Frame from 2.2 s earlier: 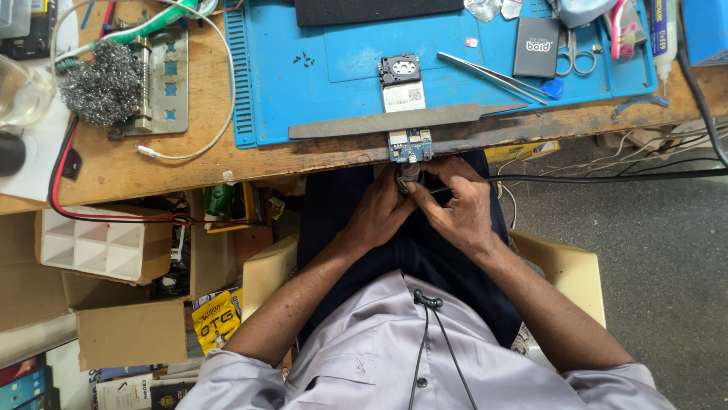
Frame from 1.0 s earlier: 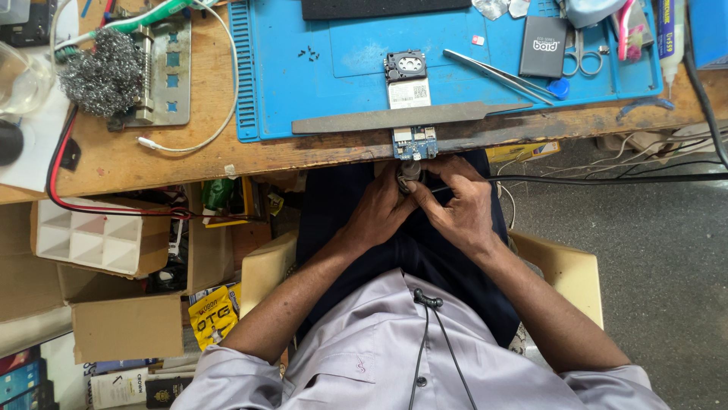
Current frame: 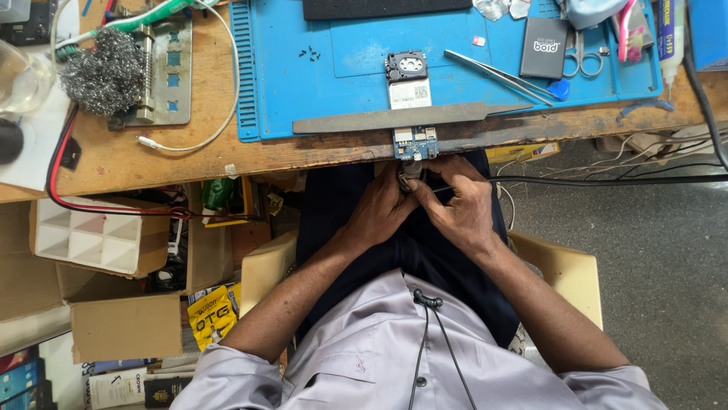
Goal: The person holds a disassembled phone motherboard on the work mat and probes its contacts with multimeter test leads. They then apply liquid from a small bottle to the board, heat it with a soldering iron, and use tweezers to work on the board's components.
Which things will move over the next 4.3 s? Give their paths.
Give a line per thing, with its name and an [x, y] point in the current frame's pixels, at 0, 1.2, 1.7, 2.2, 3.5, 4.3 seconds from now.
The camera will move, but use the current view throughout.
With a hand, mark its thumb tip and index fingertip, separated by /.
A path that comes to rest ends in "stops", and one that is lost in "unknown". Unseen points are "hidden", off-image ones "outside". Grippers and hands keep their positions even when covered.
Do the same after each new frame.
metal tweezers: [499, 76] [499, 76] [499, 76] [499, 76] [497, 76] [536, 110]
right hand: [412, 183]/[422, 166] [413, 183]/[423, 167] [413, 184]/[423, 165] [412, 184]/[421, 168] [515, 102]/[522, 86] [519, 120]/[522, 106]

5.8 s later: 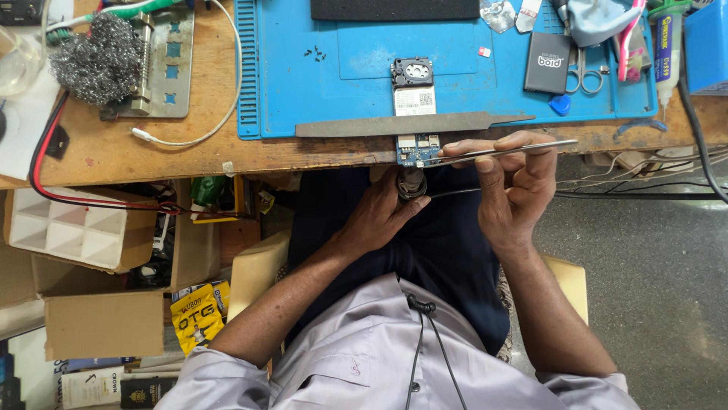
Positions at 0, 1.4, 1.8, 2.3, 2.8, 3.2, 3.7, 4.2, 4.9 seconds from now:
metal tweezers: [500, 151] [506, 153] [506, 152] [506, 152] [505, 152] [505, 151] [515, 149] [515, 152] [509, 153]
right hand: [483, 155]/[500, 142] [487, 156]/[506, 148] [485, 157]/[503, 148] [486, 157]/[505, 148] [486, 155]/[503, 148] [485, 154]/[506, 144] [492, 154]/[513, 145] [482, 156]/[516, 144] [476, 158]/[511, 145]

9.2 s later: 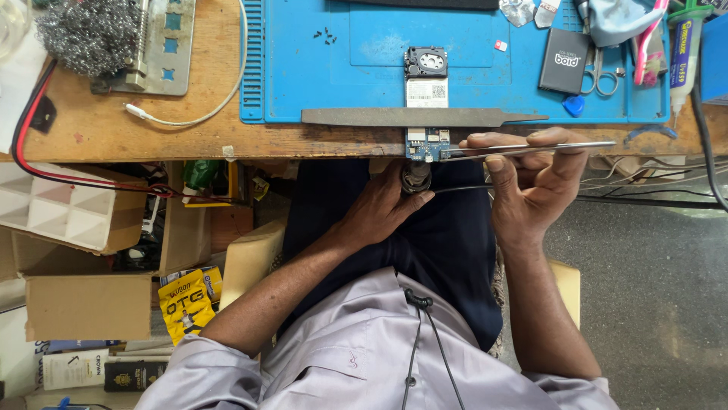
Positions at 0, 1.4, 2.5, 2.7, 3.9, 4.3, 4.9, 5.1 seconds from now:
right hand: [492, 155]/[531, 142] [482, 155]/[518, 145] stops

